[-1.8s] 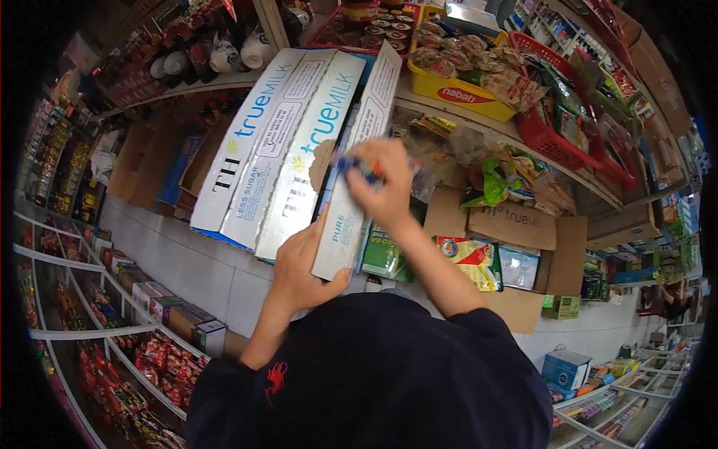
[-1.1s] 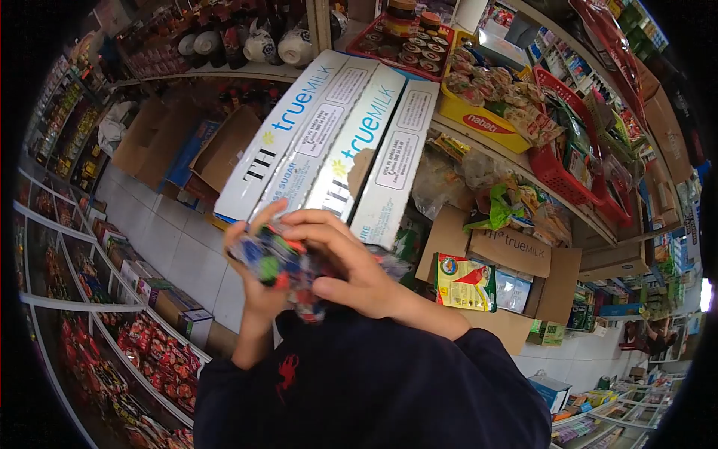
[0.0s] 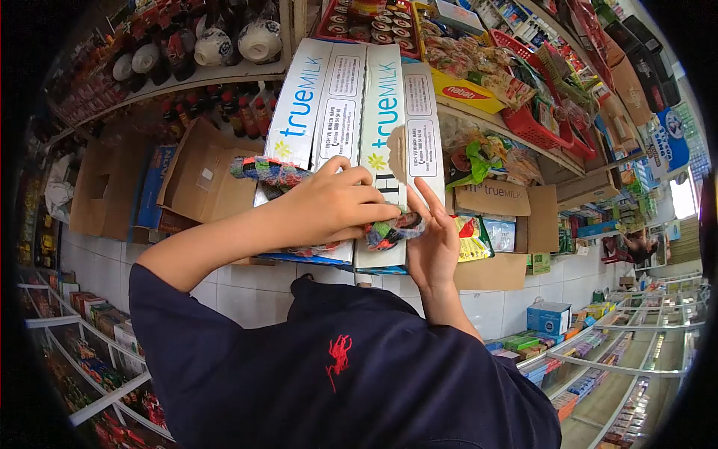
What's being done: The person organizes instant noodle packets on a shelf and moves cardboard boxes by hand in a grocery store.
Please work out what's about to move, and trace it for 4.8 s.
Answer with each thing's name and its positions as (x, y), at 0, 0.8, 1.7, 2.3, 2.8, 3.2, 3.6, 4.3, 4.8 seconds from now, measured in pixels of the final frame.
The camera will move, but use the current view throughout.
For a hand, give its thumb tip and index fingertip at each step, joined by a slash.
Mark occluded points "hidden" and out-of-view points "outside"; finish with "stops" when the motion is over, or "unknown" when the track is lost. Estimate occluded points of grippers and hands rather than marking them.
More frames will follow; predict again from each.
multicolored checkered cloth: (331, 208) (347, 57) (302, 226) (332, 61) (320, 116) (299, 265) (450, 260) (401, 214) (412, 150)
TH true Milk carton with torn flap: (402, 157) (403, 155) (399, 154) (400, 150) (401, 151) (396, 151) (371, 149) stops
left hand: (362, 232)/(395, 215) (385, 49)/(385, 33) (350, 232)/(369, 214) (375, 49)/(372, 38) (371, 104)/(375, 85) (357, 293)/(366, 265) (485, 272)/(467, 240) (441, 239)/(429, 216) (438, 231)/(417, 205)
right hand: (437, 207)/(416, 179) (432, 207)/(409, 184) (379, 277)/(425, 182) (383, 274)/(426, 175) (384, 272)/(429, 175) (389, 271)/(427, 188) (492, 294)/(510, 266) (413, 223)/(419, 195) (425, 165)/(432, 134)

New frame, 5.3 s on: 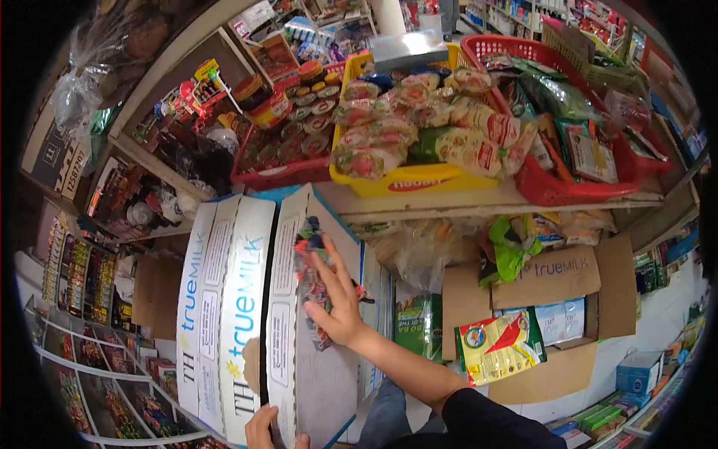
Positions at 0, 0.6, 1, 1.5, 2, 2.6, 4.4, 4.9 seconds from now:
multicolored checkered cloth: (317, 275) (345, 292) (265, 290) (278, 295) stops
left hand: (302, 434)/(274, 410) (298, 436)/(273, 409) (297, 434)/(273, 411) (290, 432)/(273, 419) stops
right hand: (310, 299)/(319, 249) (335, 299)/(348, 264) (240, 323)/(201, 283) unknown

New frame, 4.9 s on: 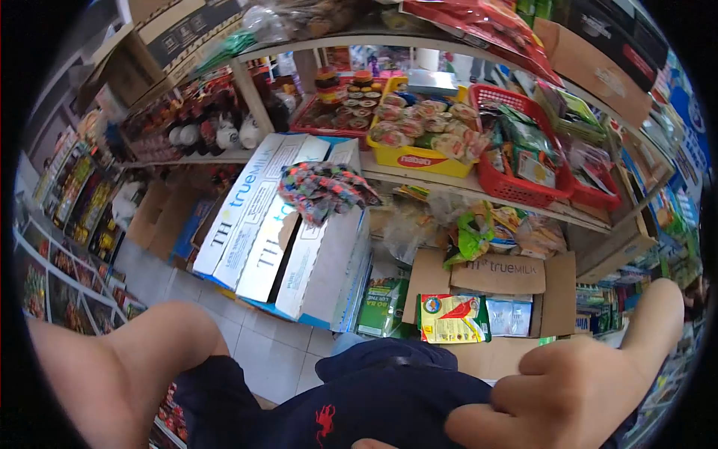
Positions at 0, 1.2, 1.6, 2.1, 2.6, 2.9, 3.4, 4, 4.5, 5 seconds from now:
multicolored checkered cloth: (323, 189) (323, 189) (323, 189) (303, 187) (337, 257) (335, 312) (335, 293) (330, 284) (329, 275) (341, 239)
TH true Milk carton with torn flap: (297, 233) (297, 233) (297, 233) (297, 233) (297, 233) (297, 233) (297, 233) (297, 233) (297, 233) (301, 215)

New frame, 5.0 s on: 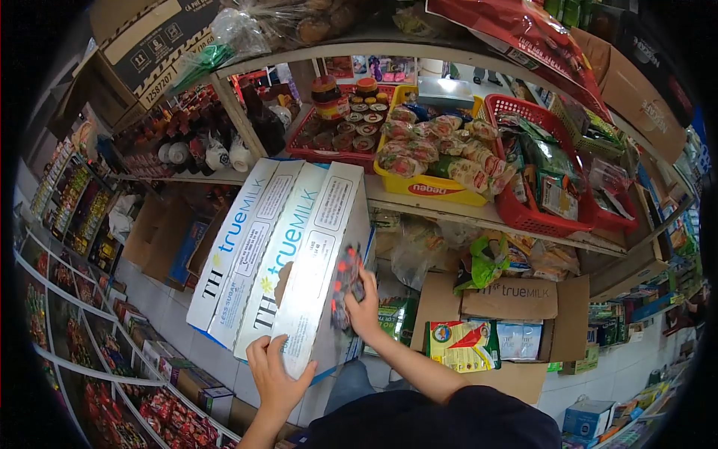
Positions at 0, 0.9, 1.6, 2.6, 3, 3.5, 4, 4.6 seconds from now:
multicolored checkered cloth: (347, 286) (365, 270) (296, 319) (327, 159) (305, 215) (313, 292) (416, 257) (325, 182)
TH true Milk carton with torn flap: (301, 258) (307, 252) (306, 260) (298, 265) (296, 271) (299, 267) (295, 279) (286, 277)
left hand: (310, 365)/(283, 340) (286, 358)/(278, 352) (289, 360)/(281, 357) (294, 373)/(279, 375) (296, 369)/(275, 370) (299, 365)/(268, 360) (291, 369)/(269, 358) (289, 373)/(276, 367)
right hand: (348, 292)/(358, 267) (365, 277)/(373, 262) (309, 345)/(296, 325) (352, 170)/(351, 156) (336, 237)/(326, 216) (331, 319)/(317, 305) (516, 242)/(503, 202) (344, 183)/(351, 163)

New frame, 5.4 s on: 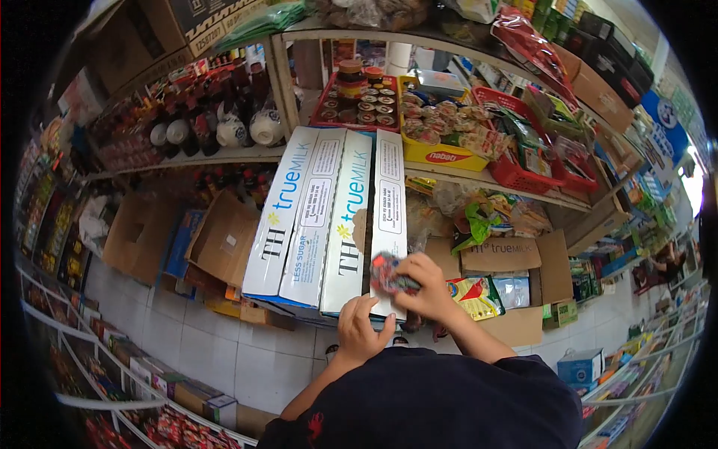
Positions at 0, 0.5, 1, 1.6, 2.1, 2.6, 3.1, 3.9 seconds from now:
multicolored checkered cloth: (389, 274) (308, 320) (248, 279) (282, 257) (310, 177) (332, 135) (315, 204) (313, 173)
left hand: (389, 314)/(375, 299) (332, 336)/(311, 296) (259, 293)/(235, 252) (322, 271)/(335, 250) (345, 186)/(352, 167) (363, 135)/(365, 121) (360, 220)/(368, 205) (355, 174)/(355, 155)
right hand: (399, 291)/(397, 275) (330, 359)/(321, 328) (336, 304)/(351, 266) (342, 312)/(357, 271) (342, 310)/(354, 275) (343, 309)/(351, 276) (344, 312)/(355, 276) (344, 308)/(351, 288)

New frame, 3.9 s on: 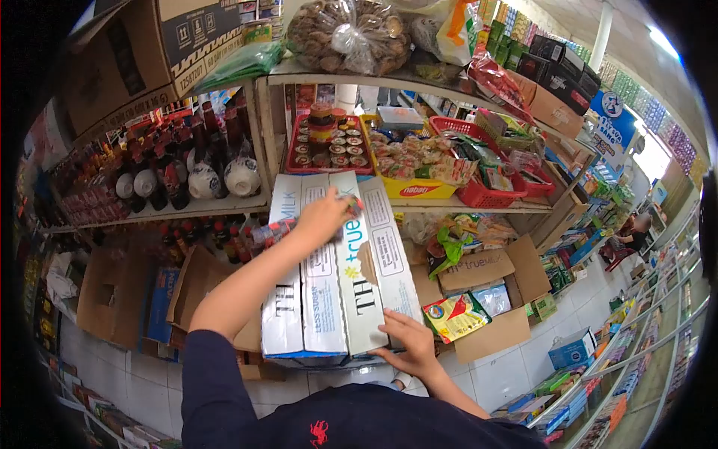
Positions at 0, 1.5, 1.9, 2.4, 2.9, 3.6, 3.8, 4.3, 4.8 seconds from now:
multicolored checkered cloth: (309, 222) (312, 309) (305, 199) (299, 197) (302, 299) (442, 337) (444, 309) (353, 311) (342, 294)
TH true Milk carton with torn flap: (372, 258) (364, 266) (377, 265) (380, 266) (366, 280) (348, 278) stops
left hand: (352, 219)/(348, 201) (355, 320)/(368, 300) (343, 191)/(345, 180) (339, 187)/(339, 175) (357, 321)/(372, 302) (370, 371)/(362, 333) (318, 328)/(301, 299) (301, 302)/(304, 290) (309, 302)/(310, 306)
right hand: (375, 347)/(381, 326) (373, 349)/(385, 321) (374, 347)/(383, 323) (374, 349)/(381, 324) (373, 350)/(382, 322) (426, 344)/(456, 315) (440, 307)/(456, 281) (375, 319)/(346, 303) (333, 295)/(324, 279)

